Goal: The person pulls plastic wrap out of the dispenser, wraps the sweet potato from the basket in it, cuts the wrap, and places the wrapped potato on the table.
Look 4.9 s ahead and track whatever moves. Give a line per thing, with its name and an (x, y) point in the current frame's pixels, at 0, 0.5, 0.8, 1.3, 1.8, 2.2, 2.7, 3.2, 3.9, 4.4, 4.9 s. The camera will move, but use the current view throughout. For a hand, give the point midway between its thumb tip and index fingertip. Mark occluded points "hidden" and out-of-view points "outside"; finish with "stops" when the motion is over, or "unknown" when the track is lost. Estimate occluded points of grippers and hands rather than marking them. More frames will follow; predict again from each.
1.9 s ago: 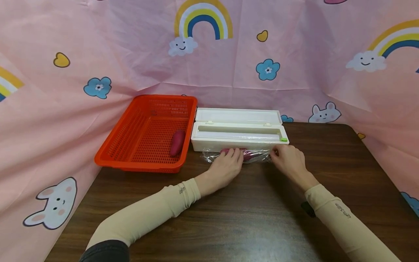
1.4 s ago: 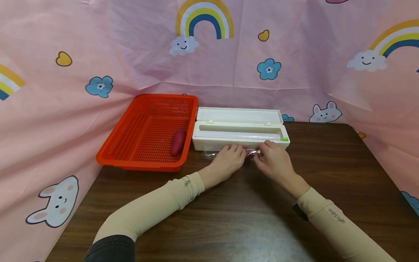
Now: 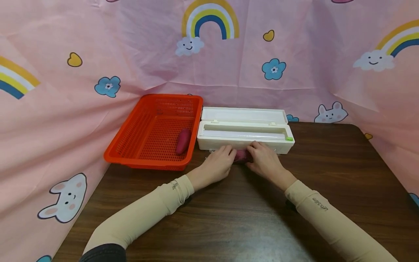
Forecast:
clear plastic wrap sheet: (241, 156) (242, 156) (242, 156) (244, 158) (240, 159) (241, 158) (241, 158) (250, 159) stops
left hand: (226, 158) (228, 157) (228, 157) (230, 161) (214, 146) (203, 139) (197, 140) (197, 140) (201, 139) stops
right hand: (240, 157) (241, 158) (241, 160) (243, 164) (242, 162) (244, 162) (244, 160) (271, 139) (287, 140) stops

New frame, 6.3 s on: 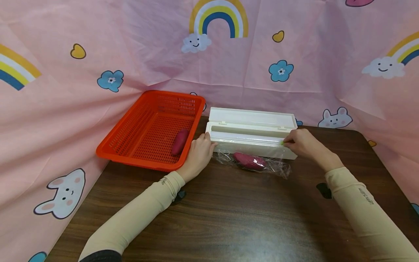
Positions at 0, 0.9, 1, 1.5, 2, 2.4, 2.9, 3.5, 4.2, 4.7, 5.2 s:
right hand: (277, 144) (273, 144) (273, 144) (272, 144) (263, 143) (245, 142) (231, 140) (223, 140) (216, 139) (209, 139) (206, 139)

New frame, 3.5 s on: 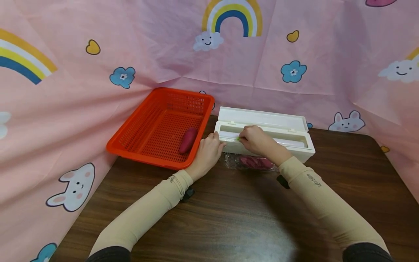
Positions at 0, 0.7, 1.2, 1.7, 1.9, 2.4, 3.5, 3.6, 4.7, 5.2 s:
purple sweet potato: (256, 162) (256, 162) (256, 162) (256, 162) (256, 162) (256, 162) (258, 167) (258, 165) (260, 166) (261, 170)
clear plastic wrap sheet: (251, 162) (251, 162) (251, 162) (251, 162) (251, 162) (251, 162) (260, 173) (260, 172) (264, 168) (269, 174)
left hand: (216, 141) (215, 141) (212, 140) (211, 138) (211, 135) (214, 135) (223, 150) (226, 151) (226, 165) (236, 165)
right hand: (232, 140) (225, 139) (218, 139) (215, 139) (216, 138) (226, 143) (249, 165) (248, 164) (246, 162) (244, 165)

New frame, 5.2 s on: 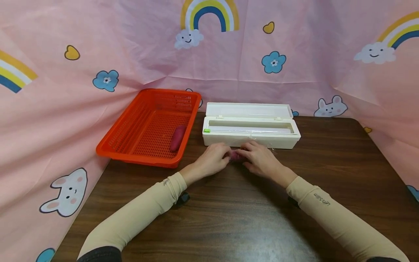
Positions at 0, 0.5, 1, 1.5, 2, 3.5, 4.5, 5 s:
left hand: (224, 158) (232, 157) (220, 145) (226, 158) stops
right hand: (233, 157) (233, 155) (234, 155) (235, 156) (234, 156) (239, 151) (236, 153) (235, 156)

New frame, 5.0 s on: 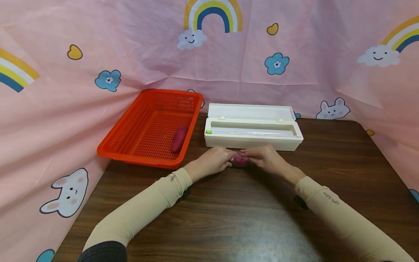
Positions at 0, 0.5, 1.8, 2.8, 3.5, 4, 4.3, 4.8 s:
purple sweet potato: (240, 159) (239, 156) (314, 162) (319, 158) (318, 158) hidden hidden hidden
clear plastic wrap sheet: (240, 158) (240, 156) (314, 161) (319, 156) (320, 152) hidden hidden hidden
left hand: (228, 160) (227, 157) (224, 161) (230, 165) (231, 159) (226, 139) (221, 131) (219, 129)
right hand: (237, 158) (238, 160) (311, 168) (310, 160) (305, 146) (280, 134) (274, 130) (271, 132)

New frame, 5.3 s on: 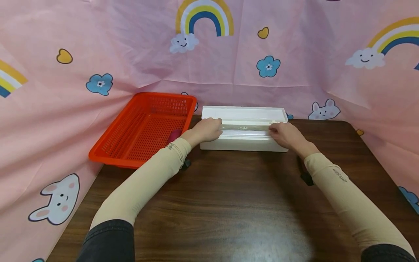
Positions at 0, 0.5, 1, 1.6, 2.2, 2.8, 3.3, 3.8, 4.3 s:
clear plastic wrap sheet: (245, 131) (246, 131) (247, 129) (248, 127) (251, 127) (252, 127) stops
left hand: (213, 130) (211, 130) (210, 127) (213, 123) (215, 120) (214, 120) (214, 118) (214, 114) (214, 111)
right hand: (262, 131) (265, 131) (271, 130) (272, 128) (275, 126) (278, 125) (279, 124) (280, 120) (282, 116)

